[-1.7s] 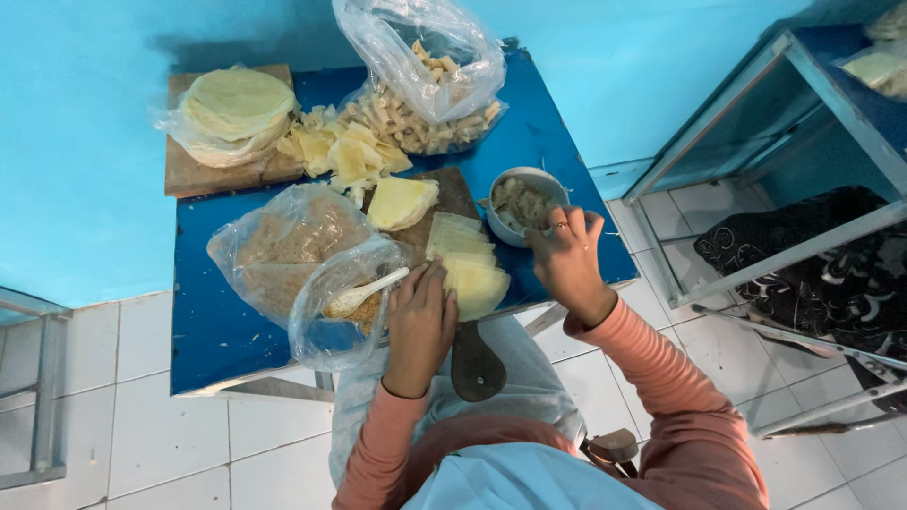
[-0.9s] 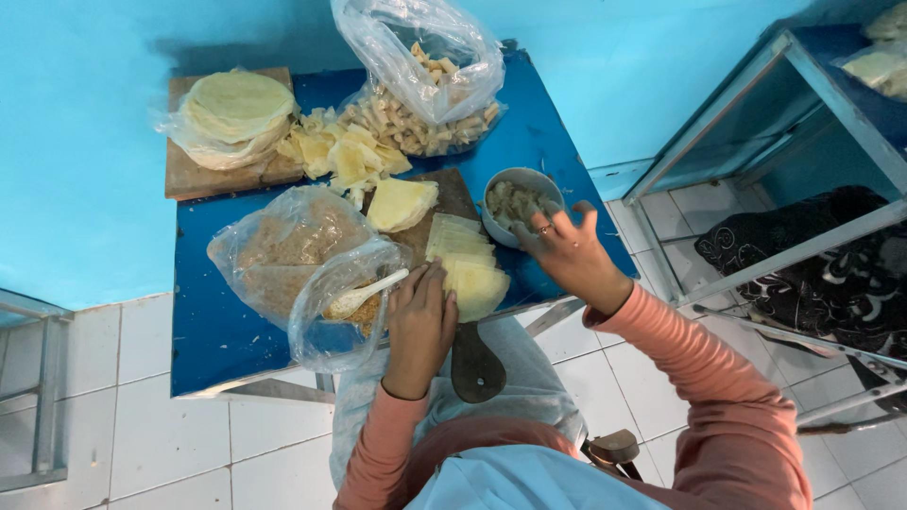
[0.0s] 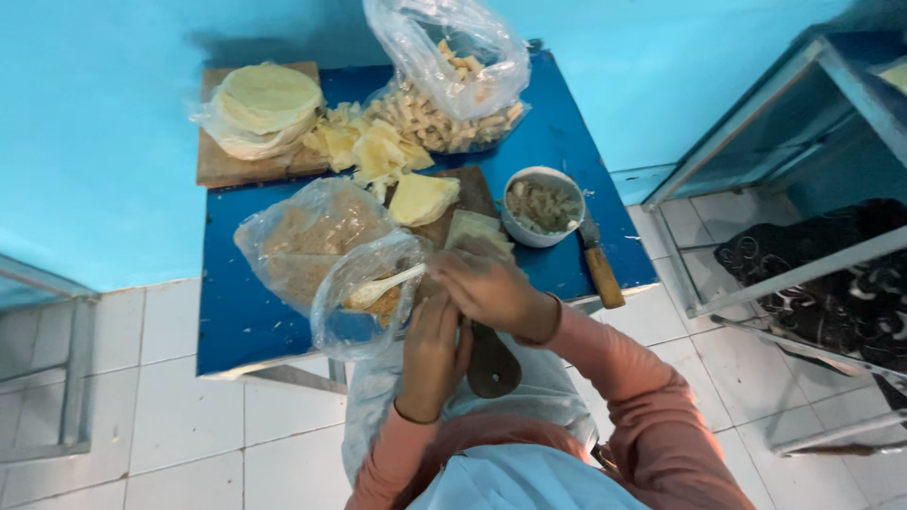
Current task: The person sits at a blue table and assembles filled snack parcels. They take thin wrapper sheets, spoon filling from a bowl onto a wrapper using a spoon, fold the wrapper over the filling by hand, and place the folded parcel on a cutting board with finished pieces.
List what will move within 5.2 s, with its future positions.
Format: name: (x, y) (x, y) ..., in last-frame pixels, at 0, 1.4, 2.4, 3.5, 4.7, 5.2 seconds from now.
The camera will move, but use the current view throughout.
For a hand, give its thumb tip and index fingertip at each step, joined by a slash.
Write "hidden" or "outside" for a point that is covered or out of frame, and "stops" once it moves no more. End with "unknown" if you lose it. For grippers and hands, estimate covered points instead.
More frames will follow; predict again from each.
white plastic spoon: (383, 286) (415, 270) (509, 282) (420, 282) (383, 290) (383, 290)
thin yellow wrapper sheet: (488, 291) (488, 291) (488, 291) (471, 307) (478, 305) (480, 305)
left hand: (463, 326)/(457, 300) (449, 344)/(445, 325) (455, 308)/(449, 301) (455, 316)/(447, 310) (466, 324)/(464, 304) (477, 335)/(472, 315)
right hand: (439, 278)/(431, 264) (447, 253)/(454, 236) (548, 275)/(564, 263) (466, 282)/(471, 266) (481, 323)/(489, 307) (492, 324)/(487, 308)

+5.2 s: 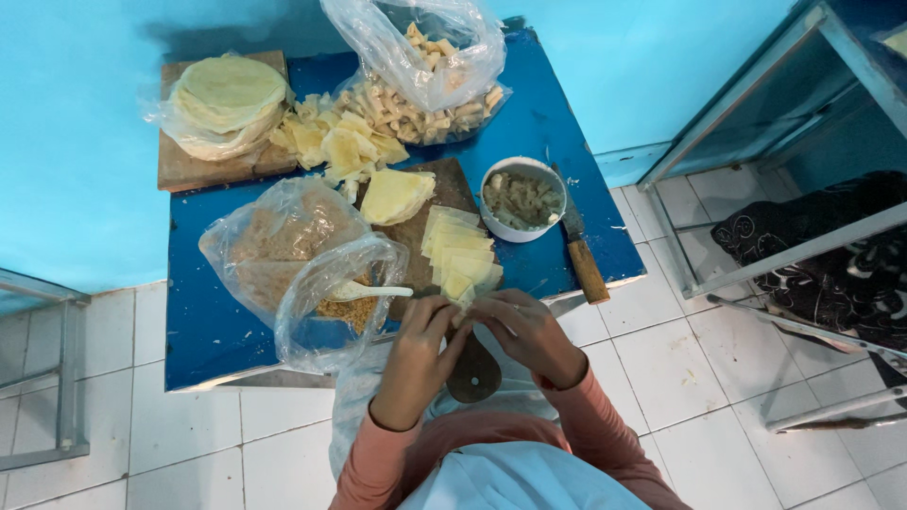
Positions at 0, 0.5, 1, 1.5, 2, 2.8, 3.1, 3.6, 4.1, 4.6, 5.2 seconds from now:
white plastic spoon: (367, 292) (367, 292) (367, 292) (367, 292) (367, 292) (367, 292) (367, 292) (367, 292) (366, 286) (363, 274) (383, 275)
thin yellow wrapper sheet: (463, 303) (463, 301) (460, 296) (458, 288) (451, 282) (456, 247) (457, 284) (443, 1) hidden hidden hidden
left hand: (464, 330)/(457, 311) (453, 312)/(455, 303) (454, 311)/(455, 301) (448, 302)/(451, 294) (442, 297)/(443, 281) (438, 280)/(425, 257) (457, 284)/(427, 254) (428, 294)/(403, 270) (318, 344)/(310, 332) (319, 342)/(311, 333) (326, 342)/(319, 333)
right hand: (480, 318)/(474, 303) (473, 306)/(478, 280) (471, 317)/(467, 288) (474, 294)/(463, 275) (467, 294)/(455, 272) (469, 253)/(474, 228) (467, 285)/(461, 239) (487, 129)/(505, 52) (396, 291)/(378, 264) (390, 271)/(385, 260) (419, 255)/(420, 240)

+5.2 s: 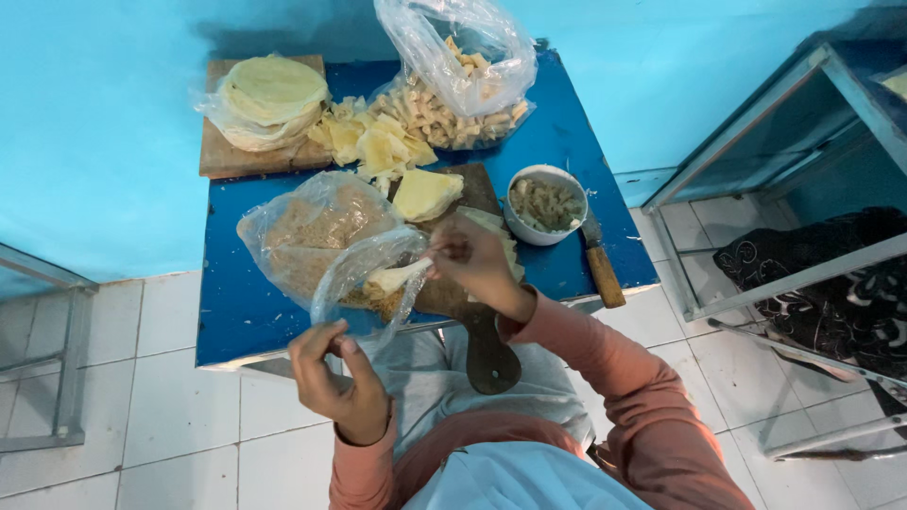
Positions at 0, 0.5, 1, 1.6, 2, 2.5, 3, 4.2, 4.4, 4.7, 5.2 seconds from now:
white plastic spoon: (400, 275) (514, 269) (515, 278) (497, 289) (484, 264) (389, 278) stops
thin yellow wrapper sheet: (495, 272) (495, 272) (495, 272) (492, 285) (492, 287) (492, 286) (495, 287) (493, 288) (490, 293) (492, 284) (488, 279)
left hand: (346, 334)/(340, 324) (471, 302)/(457, 295) (455, 296)/(451, 286) (448, 300)/(444, 290) (453, 306)/(454, 300) (463, 306)/(461, 299) (464, 305)/(467, 293) (467, 311)/(466, 298) (475, 320)/(468, 297) (469, 309)/(469, 298) (466, 303)/(467, 294)
right hand: (434, 258)/(436, 243) (553, 267)/(564, 258) (550, 279)/(560, 272) (535, 314)/(541, 315) (514, 274)/(526, 263) (500, 287)/(511, 256) (495, 291)/(505, 265) (485, 314)/(488, 289) (482, 308)/(484, 280) (483, 314)/(482, 284) (481, 296)/(474, 272)

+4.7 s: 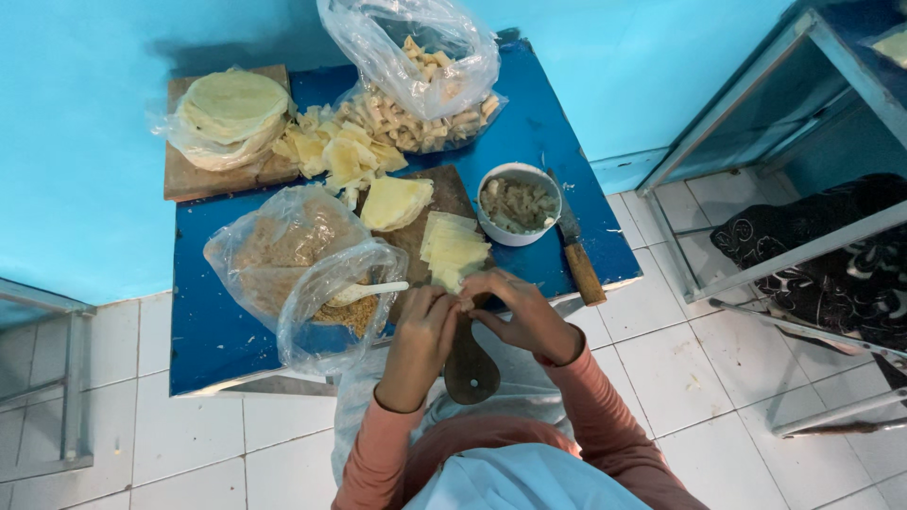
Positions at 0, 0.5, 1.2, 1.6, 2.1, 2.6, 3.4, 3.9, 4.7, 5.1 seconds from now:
thin yellow wrapper sheet: (459, 295) (455, 290) (450, 287) (446, 281) (445, 291) (448, 289) (459, 257) (450, 278) hidden hidden
left hand: (456, 311)/(455, 300) (453, 306)/(453, 296) (451, 305)/(447, 293) (443, 297)/(443, 288) (443, 303)/(437, 284) (439, 289)/(438, 282) (438, 287)/(429, 270) (445, 288)/(426, 265) (451, 307)/(441, 284) (462, 313)/(459, 281)
right hand: (471, 314)/(467, 286) (468, 297)/(459, 274) (464, 298)/(452, 270) (458, 290)/(447, 270) (455, 292)/(445, 269) (458, 288)/(450, 267) (471, 264)/(485, 213) (461, 282)/(468, 227) (433, 239)/(428, 202) (382, 291)/(376, 272)

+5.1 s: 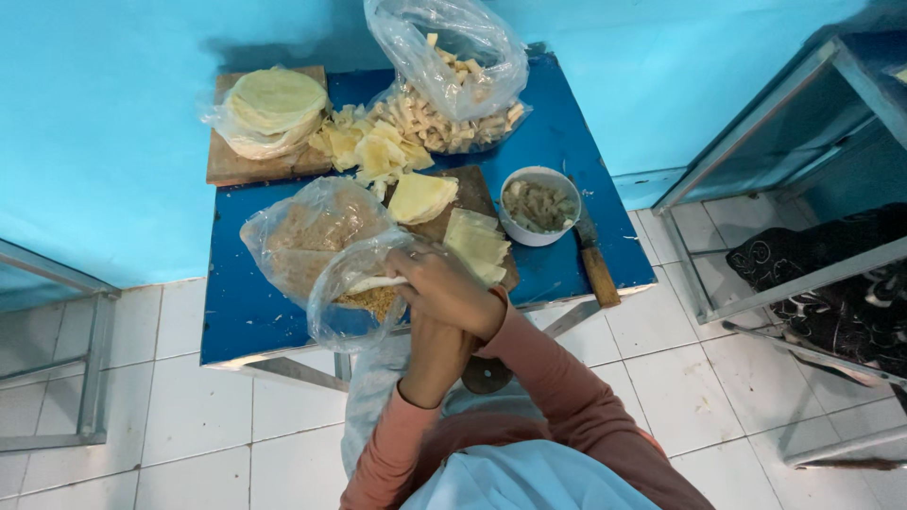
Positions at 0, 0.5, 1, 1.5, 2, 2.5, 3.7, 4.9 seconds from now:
white plastic spoon: (377, 283) (374, 276) (379, 281) (449, 260) (500, 271) (485, 273) (374, 282) (374, 282)
thin yellow wrapper sheet: (485, 264) (485, 264) (485, 264) (485, 264) (485, 264) (475, 280) stops
left hand: (475, 314)/(473, 283) (473, 310)/(474, 285) (476, 311)/(461, 279) (458, 296)/(445, 284) (453, 285)/(447, 279) (443, 288)/(439, 270) (444, 304)/(450, 283) (452, 297)/(452, 286)
right hand: (399, 287)/(394, 267) (393, 273)/(394, 262) (401, 263)/(406, 250) (491, 249)/(503, 235) (538, 263)/(548, 256) (522, 274)/(536, 266) (457, 259)/(451, 228) (470, 296)/(464, 264)

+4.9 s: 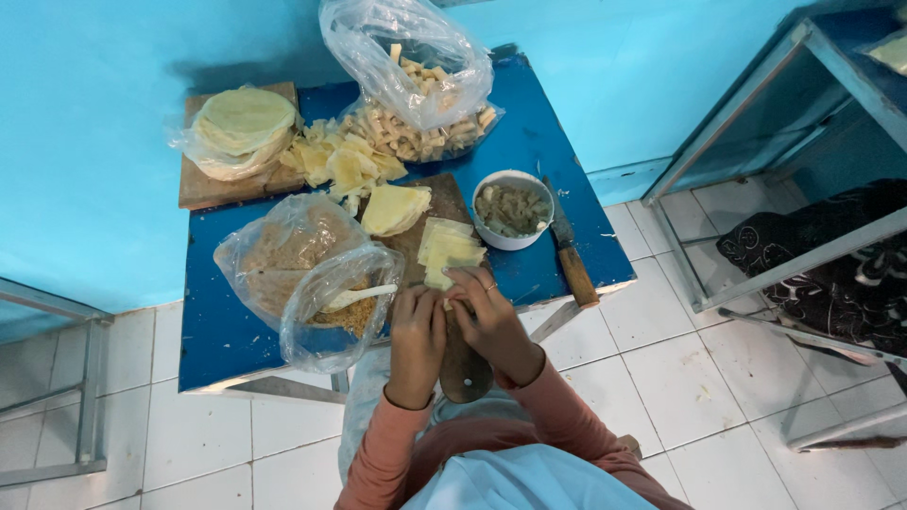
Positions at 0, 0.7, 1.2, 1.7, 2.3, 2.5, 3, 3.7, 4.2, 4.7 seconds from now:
thin yellow wrapper sheet: (446, 296) (446, 291) (442, 287) (435, 284) (430, 280) (427, 279) (427, 265) (519, 249) hidden hidden
left hand: (439, 304)/(439, 292) (438, 303)/(440, 292) (433, 295)/(432, 287) (434, 299)/(434, 290) (430, 286)/(428, 282) (428, 287)/(426, 281) (420, 283)/(407, 256) (450, 288)/(437, 267) (457, 291)/(447, 270) (457, 286)/(446, 255)
right hand: (456, 301)/(448, 271) (456, 309)/(450, 270) (452, 287)/(434, 258) (450, 288)/(442, 270) (444, 286)/(430, 252) (443, 276)/(427, 242) (438, 265)/(431, 226) (519, 258)/(565, 231) (442, 182)/(444, 144) (381, 292)/(358, 269)

